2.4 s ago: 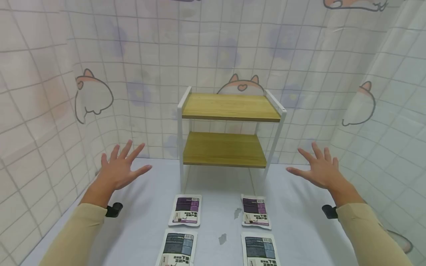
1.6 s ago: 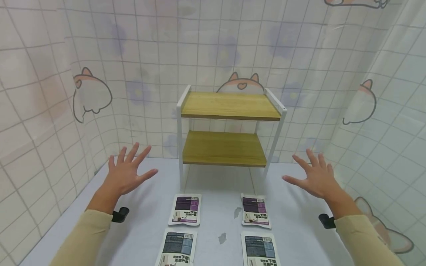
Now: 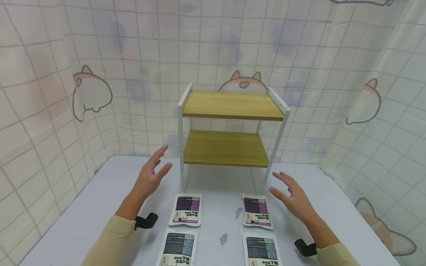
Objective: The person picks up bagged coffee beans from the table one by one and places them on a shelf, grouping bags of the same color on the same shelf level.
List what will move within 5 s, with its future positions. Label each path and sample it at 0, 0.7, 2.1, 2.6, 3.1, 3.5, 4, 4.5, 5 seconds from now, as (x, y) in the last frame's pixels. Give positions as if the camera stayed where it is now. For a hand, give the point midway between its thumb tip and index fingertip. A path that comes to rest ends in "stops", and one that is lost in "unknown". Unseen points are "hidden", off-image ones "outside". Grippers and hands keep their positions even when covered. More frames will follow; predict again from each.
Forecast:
left hand: (171, 154) (177, 147) (185, 144) stops
right hand: (269, 179) (265, 186) (255, 205) stops

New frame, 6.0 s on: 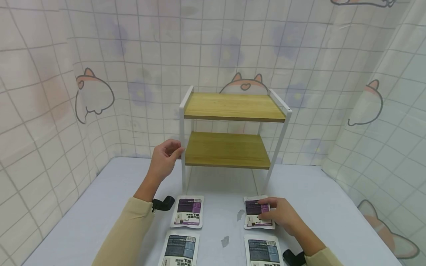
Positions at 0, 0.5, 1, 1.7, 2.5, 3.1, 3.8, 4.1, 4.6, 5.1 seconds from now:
purple and white coffee bag: (259, 212) (259, 212) (259, 212) (258, 210) (258, 206) (258, 203) (258, 197) (258, 195) (258, 189) (259, 184)
right hand: (256, 207) (255, 207) (256, 207) (256, 204) (256, 199) (256, 196) (256, 191) (256, 188) (256, 184) (257, 179)

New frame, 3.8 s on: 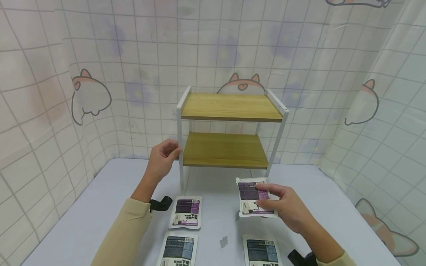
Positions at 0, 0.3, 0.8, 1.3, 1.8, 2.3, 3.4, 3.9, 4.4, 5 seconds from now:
purple and white coffee bag: (256, 197) (256, 195) (256, 189) (257, 184) (258, 178) (260, 171) (261, 154) (262, 146) (263, 138) (265, 130)
right hand: (254, 191) (254, 188) (254, 184) (255, 179) (256, 173) (258, 166) (259, 149) (260, 142) (261, 136) (263, 127)

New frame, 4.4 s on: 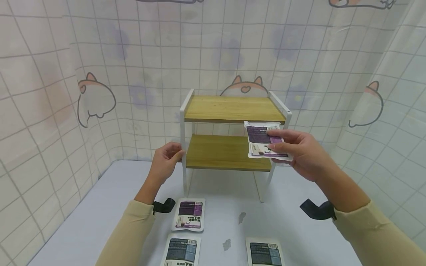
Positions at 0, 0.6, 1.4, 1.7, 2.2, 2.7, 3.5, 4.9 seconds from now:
purple and white coffee bag: (266, 140) (268, 132) (266, 126) (266, 125) (265, 124) (266, 123) (264, 119) (262, 114)
right hand: (264, 138) (266, 129) (265, 125) (264, 126) (264, 127) (265, 126) (264, 123) (263, 119)

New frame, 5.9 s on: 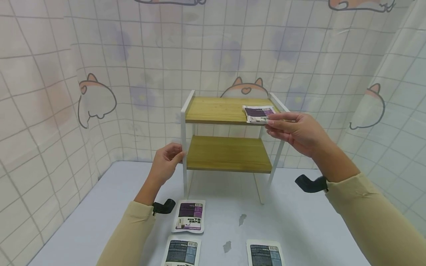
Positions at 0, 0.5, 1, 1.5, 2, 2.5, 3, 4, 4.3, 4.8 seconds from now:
right hand: (265, 120) (264, 118) (264, 117) (263, 116) (261, 116) (261, 116) (262, 115) (257, 129) (253, 138) (243, 156)

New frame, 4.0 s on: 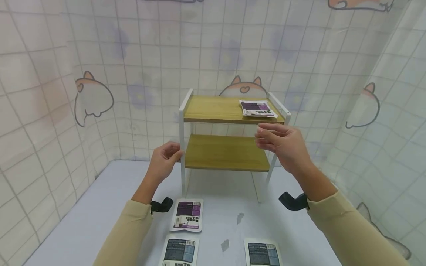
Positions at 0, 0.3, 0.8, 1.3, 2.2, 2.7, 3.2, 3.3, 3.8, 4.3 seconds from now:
right hand: (255, 129) (251, 137) (241, 155) (231, 167) (212, 182) (206, 188) (199, 197) (198, 198) (194, 202) (194, 205)

